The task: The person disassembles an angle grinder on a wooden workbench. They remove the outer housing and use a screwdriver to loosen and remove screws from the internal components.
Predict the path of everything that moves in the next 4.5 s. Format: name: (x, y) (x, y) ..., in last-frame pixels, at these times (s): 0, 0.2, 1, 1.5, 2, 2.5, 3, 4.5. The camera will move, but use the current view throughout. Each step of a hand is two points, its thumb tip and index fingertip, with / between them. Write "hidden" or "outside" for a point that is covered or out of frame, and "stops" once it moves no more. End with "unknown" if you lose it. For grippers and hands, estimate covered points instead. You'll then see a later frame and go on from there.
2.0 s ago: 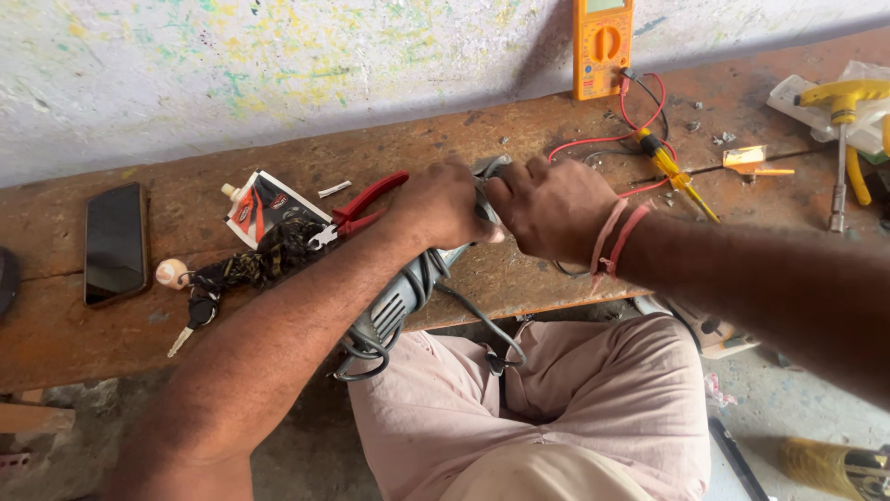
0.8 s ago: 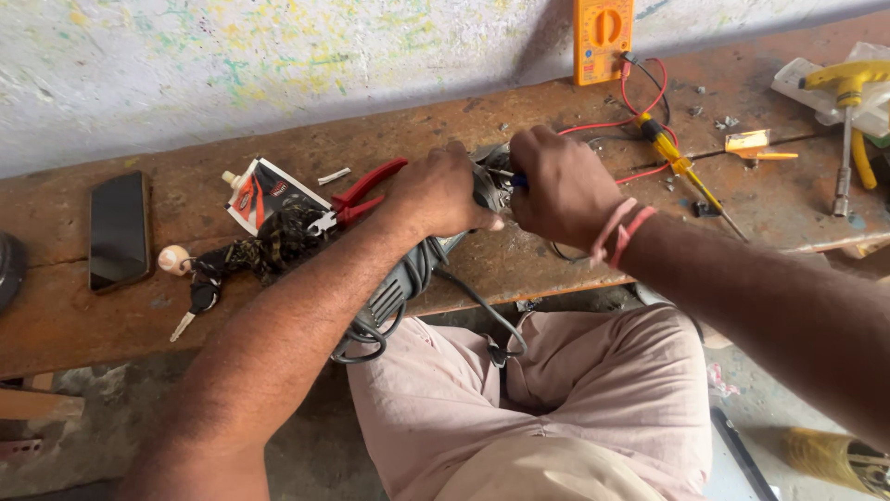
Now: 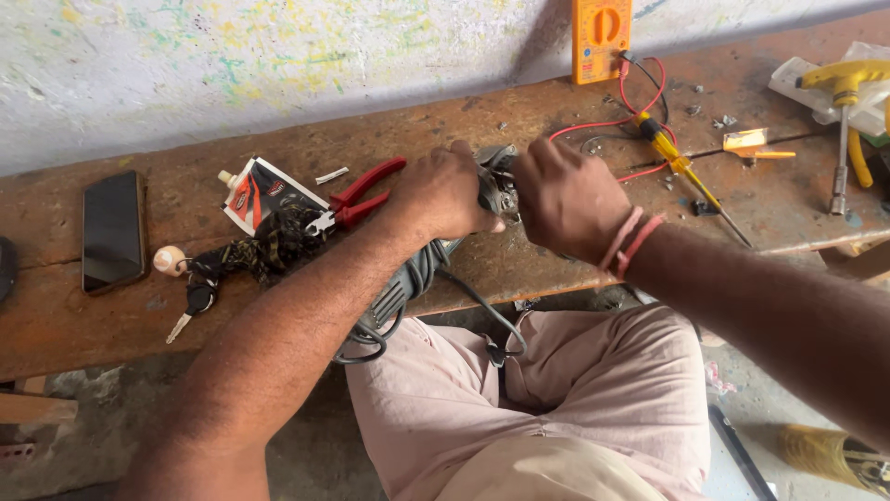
blue-handled screwdriver: hidden hidden (511, 161) (517, 170) (524, 179) (517, 176) hidden hidden
right hand: (527, 194)/(530, 179) (528, 209)/(530, 193) (525, 199)/(526, 180) (533, 199)/(533, 186) (533, 187)/(536, 157) (515, 176)/(534, 172) (526, 205)/(523, 182) (517, 177)/(535, 171)

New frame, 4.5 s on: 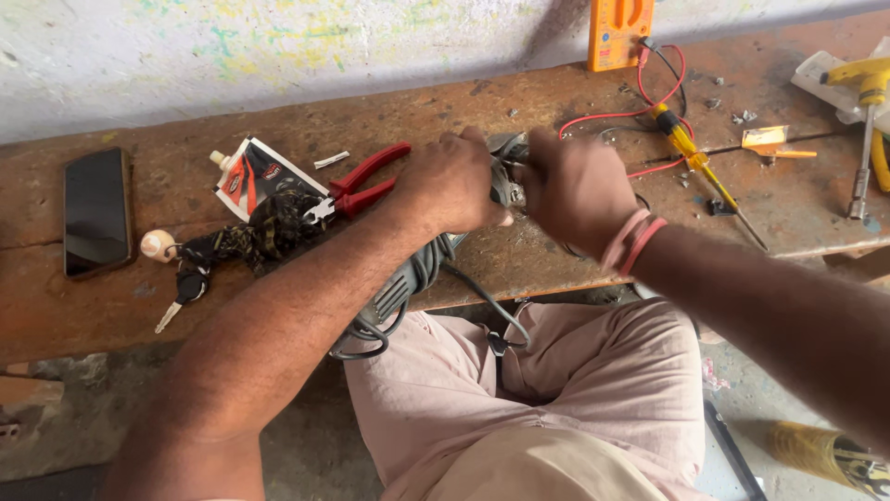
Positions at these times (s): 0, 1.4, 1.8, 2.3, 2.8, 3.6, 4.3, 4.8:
grey-green angle grinder with cord: (424, 252) (429, 230) (422, 248) (423, 234) (426, 218) (439, 234) (494, 184) (494, 184)
blue-handled screwdriver: hidden hidden (527, 164) hidden hidden (603, 145) (648, 198) (644, 199)
small metal screw: (527, 209) (527, 209) (527, 209) (527, 209) (527, 209) (527, 209) (527, 209) (528, 163)
left hand: (505, 223)/(460, 150) (499, 219)/(460, 147) (502, 217)/(458, 140) (499, 215)/(459, 140) (495, 213)/(459, 147) (503, 201)/(455, 137) (523, 214)/(508, 208) (524, 211)/(522, 207)
right hand: (524, 166)/(543, 160) (519, 159)/(546, 189) (528, 174)/(551, 158) (534, 172)/(550, 161) (526, 172)/(549, 167) (597, 149)/(614, 158) (623, 186)/(644, 189) (616, 192)/(646, 196)

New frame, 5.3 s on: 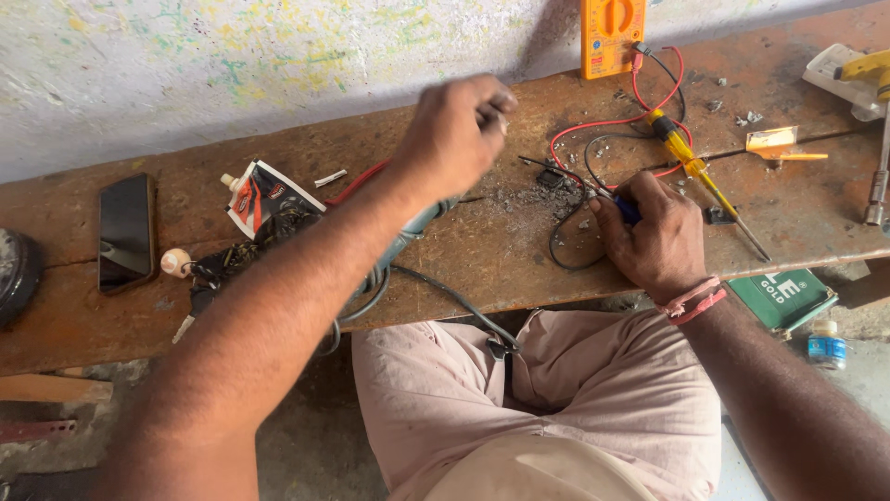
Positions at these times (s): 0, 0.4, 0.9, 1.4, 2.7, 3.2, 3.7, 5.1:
grey-green angle grinder with cord: (414, 224) (414, 224) (414, 224) (414, 224) (414, 224) (414, 224) (414, 224) (347, 239)
blue-handled screwdriver: (624, 207) (626, 206) (626, 206) (627, 206) (628, 208) (628, 210) (628, 207) (480, 109)
left hand: (504, 125)/(516, 112) (495, 120)/(495, 119) (490, 118)/(487, 129) (488, 131)/(475, 144) (473, 142)/(473, 125) (479, 144)/(480, 116) (477, 143)/(479, 130) (481, 183)/(475, 114)
right hand: (594, 203)/(628, 207) (597, 203)/(629, 203) (595, 203)/(627, 201) (597, 203)/(629, 202) (595, 204)/(627, 204) (597, 204)/(627, 204) (596, 203)/(630, 205) (485, 96)/(483, 90)

